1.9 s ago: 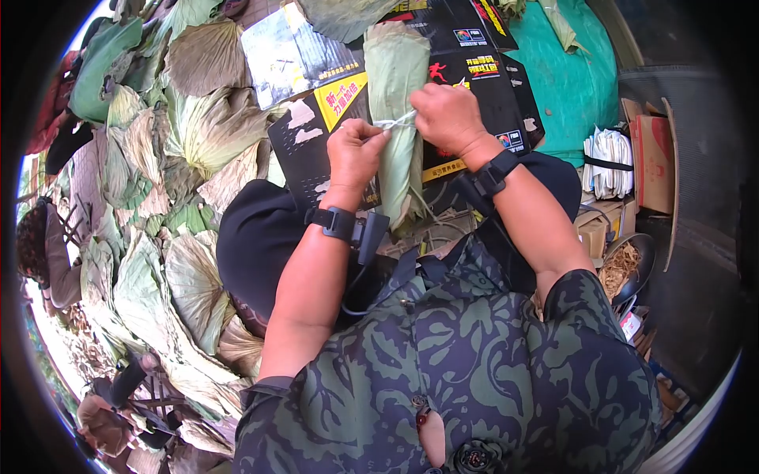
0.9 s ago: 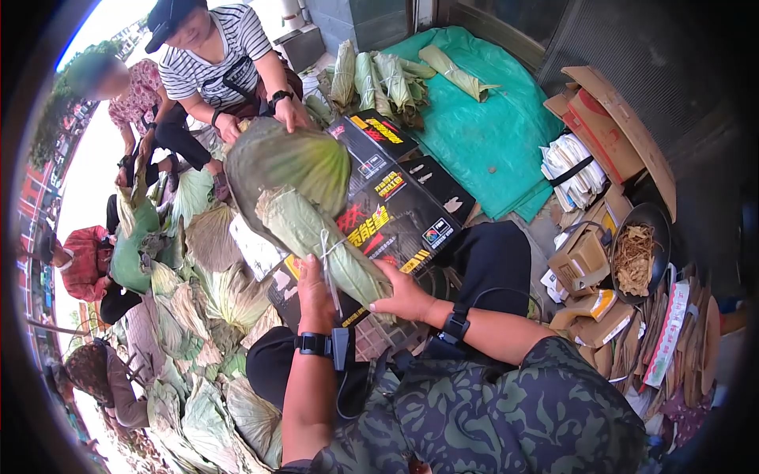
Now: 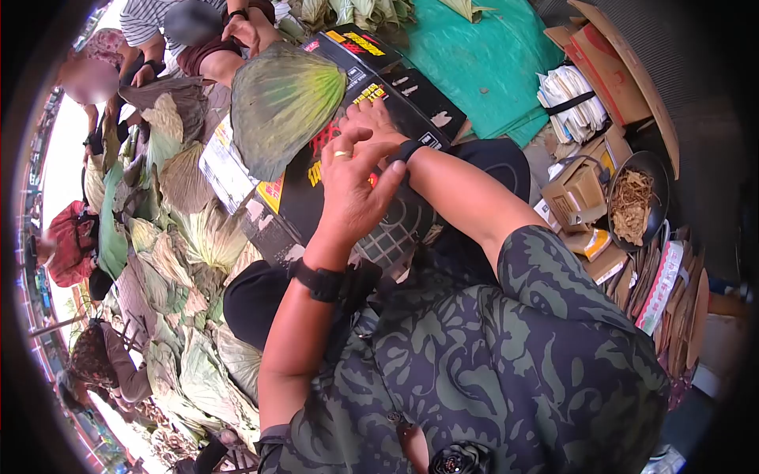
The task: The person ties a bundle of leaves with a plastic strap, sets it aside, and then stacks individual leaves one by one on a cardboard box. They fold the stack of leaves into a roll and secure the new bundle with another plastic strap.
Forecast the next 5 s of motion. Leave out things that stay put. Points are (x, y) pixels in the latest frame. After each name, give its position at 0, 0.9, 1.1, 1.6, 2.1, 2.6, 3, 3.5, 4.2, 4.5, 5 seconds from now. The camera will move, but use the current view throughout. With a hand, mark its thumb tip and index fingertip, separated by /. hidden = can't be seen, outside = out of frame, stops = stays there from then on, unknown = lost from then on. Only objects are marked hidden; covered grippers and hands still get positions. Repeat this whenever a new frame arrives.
olive lotus leaf with bright green base: (282, 104) (282, 104) (282, 104) (282, 104) (282, 104) (282, 104) (277, 110) (287, 139) (298, 155) (298, 183) (298, 183)
wide gray-brown lotus leaf: (172, 101) (172, 101) (172, 101) (172, 101) (172, 101) (172, 101) (172, 101) (172, 101) (172, 101) (172, 101) (238, 133)
left hand: (397, 167)/(393, 148) (448, 187)/(439, 181) (453, 186)/(440, 182) (462, 200)/(448, 195) (447, 196)/(437, 185) (385, 184)/(382, 172) (336, 187)/(335, 175) (278, 188)/(291, 193) (284, 197)/(290, 194) (283, 198)/(288, 195) (247, 192)/(231, 194)
right hand: (348, 133)/(349, 125) (385, 147)/(386, 143) (382, 154)/(382, 147) (374, 170)/(380, 168) (374, 170)/(375, 167) (349, 164)/(350, 164) (315, 154)/(316, 146) (291, 199)/(294, 195) (355, 179)/(348, 154) unknown

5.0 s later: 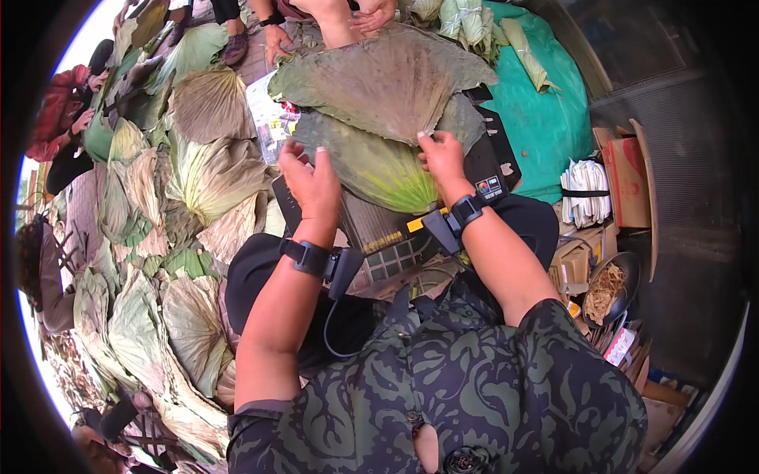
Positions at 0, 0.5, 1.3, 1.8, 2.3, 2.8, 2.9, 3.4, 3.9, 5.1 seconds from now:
wide gray-brown lotus leaf: (385, 83) (396, 85) (391, 136) (505, 113) stops
torn bright green lotus leaf: hidden (283, 7) (283, 7) (283, 7) (283, 7) (283, 7) (283, 7) (283, 7) (382, 67) (418, 80)
left hand: (319, 148)/(292, 141) (357, 168)/(340, 160) (338, 165)/(340, 164) (333, 165)/(335, 162) (302, 151)/(274, 143) (338, 145)/(338, 140) (339, 141)/(343, 141) (338, 147)/(345, 154) (401, 155)/(414, 162) (346, 134)/(324, 110)
right hand: (419, 133)/(430, 135) (450, 128)/(454, 130) (430, 194)/(434, 195) (401, 221)/(407, 191) (405, 226)/(406, 191) (407, 225)/(406, 194) (409, 219)/(407, 190) (432, 101)/(443, 101) (427, 98)/(423, 96) (467, 137)/(462, 135)

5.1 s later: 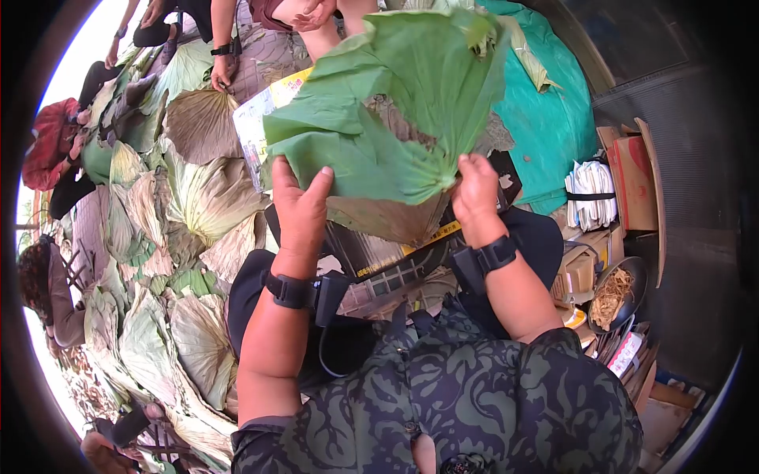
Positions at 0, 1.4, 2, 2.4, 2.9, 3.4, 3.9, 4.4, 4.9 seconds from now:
torn bright green lotus leaf: (391, 113) (395, 150) (384, 157) (400, 162) (412, 153) (384, 165) (382, 157) (382, 159) (382, 171)
left hand: (327, 167)/(303, 142) (359, 133)/(356, 116) (323, 131)/(314, 111) (376, 188)/(363, 156) (416, 191)/(409, 156) (365, 188)/(344, 157) (418, 174)/(412, 142) unknown
right hand: (460, 154)/(455, 152) (408, 218)/(403, 193) (414, 213)/(406, 199) (428, 178)/(428, 160) (448, 158)/(449, 151) (414, 147)/(415, 120) (399, 137)/(392, 120) (408, 90)/(411, 82) (398, 99)/(395, 81)

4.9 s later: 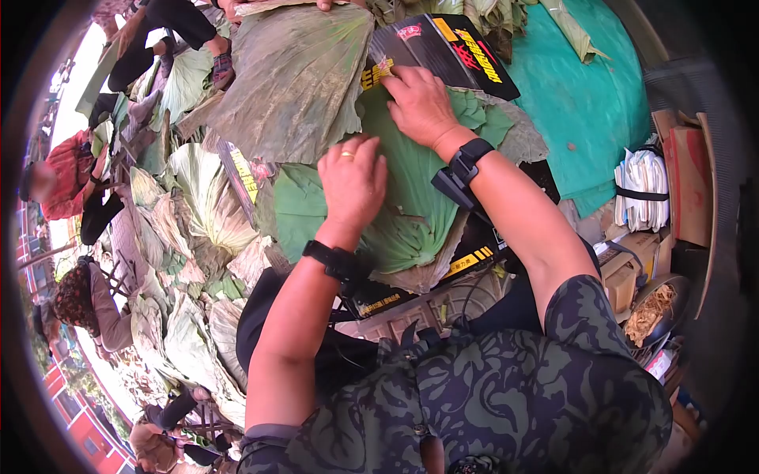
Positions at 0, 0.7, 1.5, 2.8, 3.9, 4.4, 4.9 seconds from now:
gray-green veined lotus leaf: (294, 85) (294, 85) (271, 152) (373, 188) (385, 217) stops
tan lotus leaf with green patch: hidden hidden hidden (194, 59) (292, 86) (284, 171) (315, 205)
left hand: (383, 160)/(374, 135) (322, 109)/(333, 109) (280, 241)/(293, 195) unknown
right hand: (392, 103)/(385, 80) (416, 116)/(415, 88) (436, 143)/(404, 148) (469, 209)/(478, 188) (343, 78)/(359, 74) (346, 183)/(346, 177) (405, 155)/(409, 150)

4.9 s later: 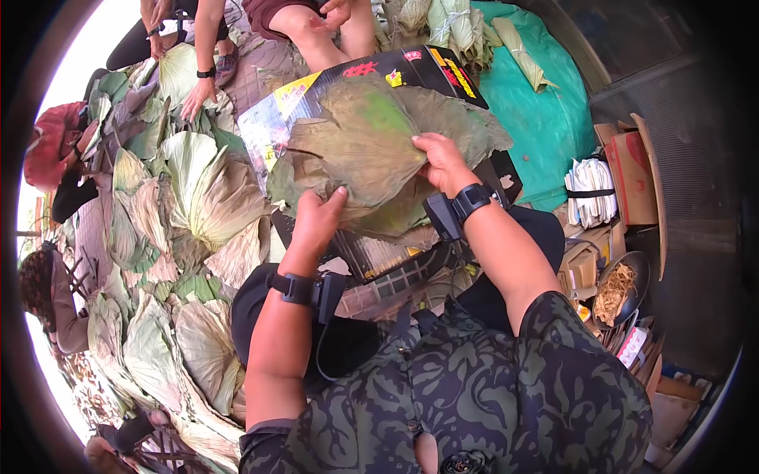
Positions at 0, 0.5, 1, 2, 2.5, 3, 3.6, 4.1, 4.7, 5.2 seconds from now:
olive lotus leaf with bright green base: hidden hidden hidden hidden (457, 125) (397, 132) (383, 136) (381, 139) (383, 138) (372, 150)
tan lotus leaf with green patch: (358, 145) (383, 150) (379, 151) (328, 174) (328, 174) (328, 174) (328, 174) (328, 174) (334, 177) (404, 206)
left hand: (345, 189)/(346, 195) (330, 180)/(323, 163) (358, 211)/(359, 197) (408, 212)/(403, 179) (431, 209)/(421, 178) (417, 203)/(410, 182) unknown
right hand: (412, 134)/(412, 134) (432, 184)/(439, 187) (429, 182)/(436, 186) (472, 154)/(468, 167) (439, 171)/(455, 149) (432, 176)/(427, 163) (401, 135)/(404, 111) (385, 166)/(389, 132) (385, 170)/(389, 133) (387, 177)/(391, 133)

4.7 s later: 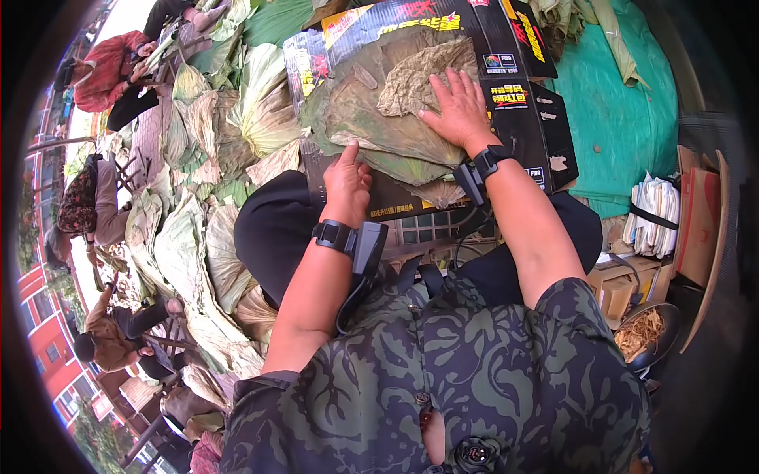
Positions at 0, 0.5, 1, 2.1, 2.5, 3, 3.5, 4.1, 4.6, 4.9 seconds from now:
olive lotus leaf with bright green base: (425, 78) (409, 88) (419, 94) (433, 106) (414, 97) (408, 100) (402, 98) (404, 113) stops
tan lotus leaf with green patch: (368, 109) (434, 154) (447, 154) hidden hidden hidden hidden hidden hidden hidden
left hand: (356, 142)/(357, 150) (408, 129)/(399, 106) (435, 128)/(421, 114) (441, 119)/(432, 95) (413, 106)/(411, 81) (392, 59)/(411, 67) (398, 72)/(400, 71) (396, 100)/(371, 98) stops
right hand: (423, 112)/(435, 74) (423, 120)/(436, 75) (434, 107)/(445, 69) (466, 132)/(475, 119) (429, 139)/(438, 109) (409, 150)/(412, 117) (396, 158)/(401, 127) (413, 171)/(432, 134) (420, 187)/(431, 151) (420, 161)/(435, 150)

